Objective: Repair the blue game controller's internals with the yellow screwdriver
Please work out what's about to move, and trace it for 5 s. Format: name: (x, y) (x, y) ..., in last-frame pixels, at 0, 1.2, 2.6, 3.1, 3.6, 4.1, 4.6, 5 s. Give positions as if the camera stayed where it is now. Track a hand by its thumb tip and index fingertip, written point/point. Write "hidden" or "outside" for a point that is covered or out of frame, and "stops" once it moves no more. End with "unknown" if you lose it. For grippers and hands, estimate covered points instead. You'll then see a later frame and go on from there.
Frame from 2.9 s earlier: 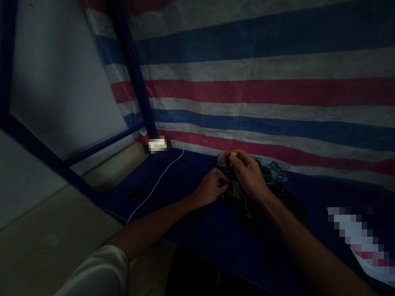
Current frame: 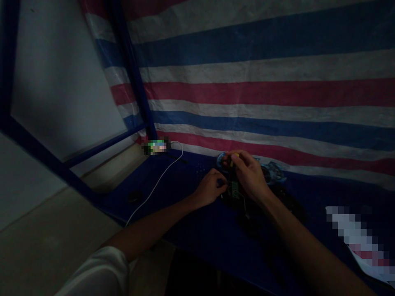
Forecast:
yellow and black screwdriver: (233, 166) (234, 166) (235, 167) (236, 169) (275, 168) (274, 172) stops
left hand: (226, 186)/(227, 184) (225, 187)/(228, 184) (224, 187)/(227, 183) (225, 188)/(228, 183) (191, 179)/(192, 179) (194, 181)/(195, 181) (196, 180)/(196, 182) (197, 180)/(198, 182)
right hand: (233, 154)/(230, 155) (233, 154)/(228, 155) (234, 160)/(228, 159) (226, 163)/(240, 166) (284, 154)/(276, 163) (286, 159)/(276, 168) stops

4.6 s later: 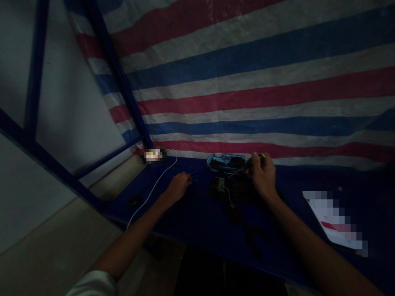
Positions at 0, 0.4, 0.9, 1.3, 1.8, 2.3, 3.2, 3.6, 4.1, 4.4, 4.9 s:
yellow and black screwdriver: (248, 164) (247, 165) (246, 166) (245, 166) (245, 167) (245, 167) (245, 164) (244, 162) (241, 162) stops
tiny metal screw: hidden hidden hidden hidden hidden hidden (211, 170) (219, 168) stops
left hand: (189, 182)/(190, 184) (190, 182)/(192, 183) (190, 183)/(193, 183) (189, 183)/(192, 183) (191, 183)/(192, 183) (191, 182)/(192, 184) (211, 172)/(210, 171) (221, 169)/(220, 170) stops

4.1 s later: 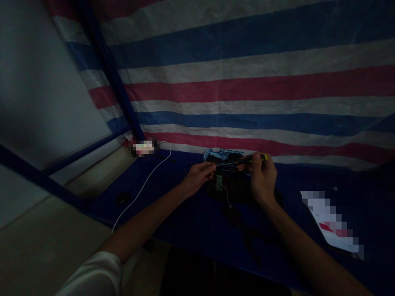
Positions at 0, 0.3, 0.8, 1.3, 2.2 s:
yellow and black screwdriver: (243, 160) (242, 161) (242, 161) (250, 161) (245, 170)
tiny metal screw: (216, 165) (215, 165) (216, 165) (222, 172) hidden
left hand: (218, 166)/(216, 167) (217, 165)/(215, 167) (218, 168)/(216, 166) (199, 186)/(200, 185) (217, 191)/(224, 182)
right hand: (256, 153)/(251, 158) (252, 154)/(251, 157) (254, 153)/(249, 159) (265, 150)/(255, 159) (250, 157)/(247, 162)

